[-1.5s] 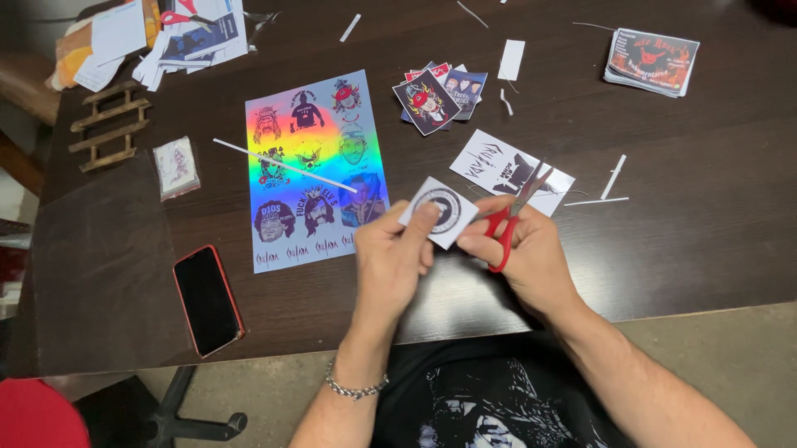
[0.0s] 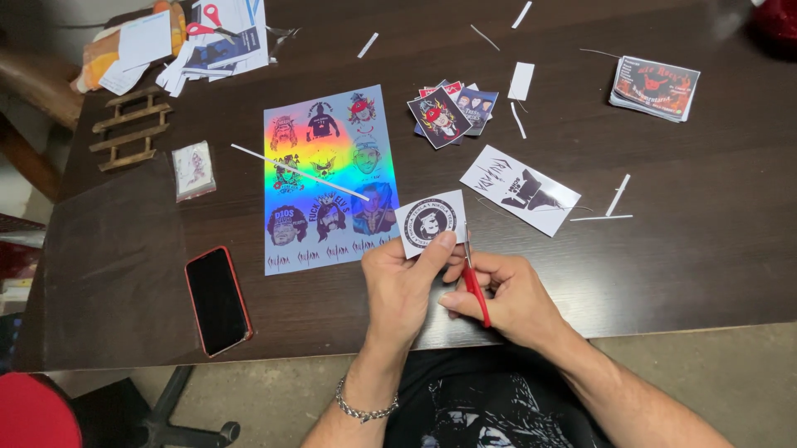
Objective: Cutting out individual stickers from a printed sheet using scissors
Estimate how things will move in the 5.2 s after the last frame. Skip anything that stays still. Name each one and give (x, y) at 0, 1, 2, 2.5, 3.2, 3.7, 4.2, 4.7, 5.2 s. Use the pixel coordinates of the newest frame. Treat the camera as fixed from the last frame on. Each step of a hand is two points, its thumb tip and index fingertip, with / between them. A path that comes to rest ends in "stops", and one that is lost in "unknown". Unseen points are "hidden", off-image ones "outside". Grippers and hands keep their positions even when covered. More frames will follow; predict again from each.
red-handled scissors: (471, 276) (472, 276) (477, 278) (476, 259) (514, 215) (543, 206) (528, 212) (545, 214) (536, 232)
square white sticker with round black logo: (431, 224) (431, 226) (437, 234) (433, 238) (466, 263) (424, 194) (460, 227) (460, 227) (475, 254)
left hand: (455, 236)/(456, 247) (439, 228)/(436, 231) (453, 238)/(449, 259) (449, 239)/(444, 261) (467, 269)/(461, 273) (433, 215)/(439, 222) (455, 247)/(456, 255) (445, 246)/(448, 254) (471, 259)/(470, 269)
right hand: (441, 299)/(450, 294) (441, 295)/(446, 297) (441, 291)/(445, 294) (443, 278)/(450, 284) (468, 242)/(481, 208) (496, 220)/(508, 200) (484, 235)/(500, 205) (498, 233)/(510, 209) (494, 260)/(498, 242)

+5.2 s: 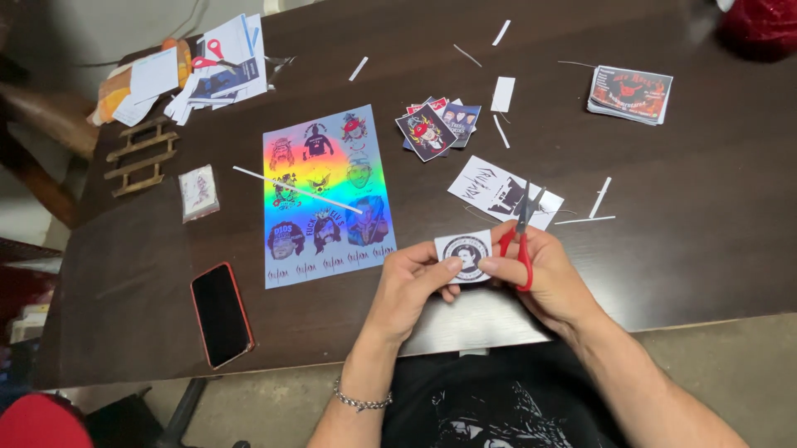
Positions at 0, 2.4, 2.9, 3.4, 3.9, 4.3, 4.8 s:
red-handled scissors: (521, 234) hidden (715, 348) (668, 330) (555, 215) (553, 219) (541, 223)
square white sticker with round black logo: (464, 258) (432, 135) stops
white Old School sticker sheet: (504, 194) (504, 194) (507, 199) (542, 178) (479, 229) (487, 226) (469, 242)
left hand: (458, 262)/(458, 271) (543, 224)/(581, 203) (503, 198)/(494, 186) (511, 195)/(513, 197) (488, 240)/(473, 254) (468, 286)/(473, 278) (485, 310)/(486, 290)
right hand: (482, 262)/(486, 245) (781, 433)/outside (750, 410)/(655, 378) (619, 353)/(600, 339) (508, 244)/(522, 211) (507, 240)/(518, 224) (495, 243)/(507, 220)

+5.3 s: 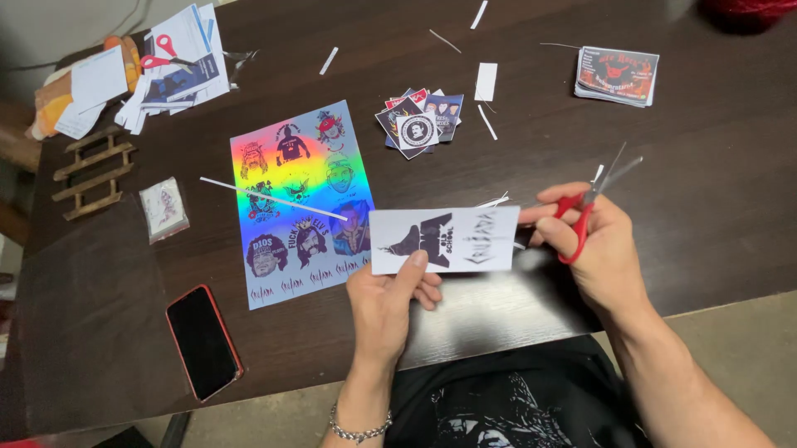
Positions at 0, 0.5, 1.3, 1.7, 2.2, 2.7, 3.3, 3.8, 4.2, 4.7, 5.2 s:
red-handled scissors: (585, 205) (553, 218) (469, 285) stops
white Old School sticker sheet: (443, 240) (428, 226) (430, 223) (427, 225) (426, 225) (430, 229) stops
left hand: (427, 251)/(438, 279) (432, 244)/(440, 256) (446, 234)/(454, 242) (442, 236)/(452, 245) (442, 238)/(452, 248) (437, 242)/(445, 249) (438, 245)/(446, 249) (442, 248)/(450, 252) (445, 253)/(451, 257) (406, 252)/(405, 251) (419, 255)/(415, 284)
right hand: (531, 228)/(537, 201) (502, 251)/(506, 224) (441, 317)/(449, 306) (438, 317)/(448, 308) (439, 318)/(447, 307) (437, 317)/(445, 308) (437, 316)/(447, 309) (434, 317)/(446, 311) (436, 315)/(445, 314) (440, 314)/(446, 310) (442, 317)/(443, 310)

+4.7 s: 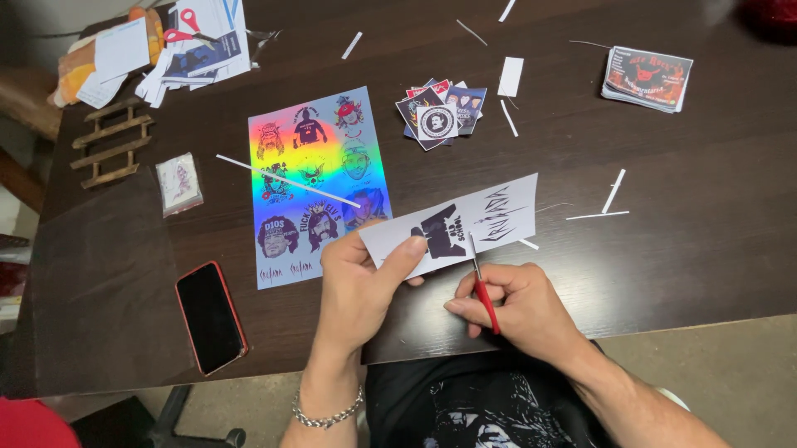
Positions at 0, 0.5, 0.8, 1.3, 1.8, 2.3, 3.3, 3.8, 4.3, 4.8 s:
red-handled scissors: (479, 284) (480, 285) (480, 282) (480, 286) (480, 285) (482, 281) (534, 216) (503, 242) (522, 213) (533, 209)
white Old School sticker sheet: (448, 227) (448, 229) (449, 230) (450, 233) (450, 239) (445, 245) (431, 256) (439, 253) (445, 260) (439, 244)
left hand: (419, 246)/(417, 245) (432, 250)/(426, 279) (431, 249)/(425, 281) (435, 251)/(429, 280) (437, 255)/(428, 282) (435, 260)/(430, 282) (444, 264)/(440, 281) (439, 248)/(433, 255) (431, 260)/(436, 282) (423, 250)/(421, 268)
right hand: (448, 310)/(454, 307) (450, 314)/(451, 307) (449, 311)/(451, 303) (446, 305)/(452, 306) (446, 301)/(450, 301) (443, 297)/(449, 300) (485, 239)/(488, 222) (466, 266)/(474, 230) (479, 246)/(485, 218) (491, 223)/(488, 211)

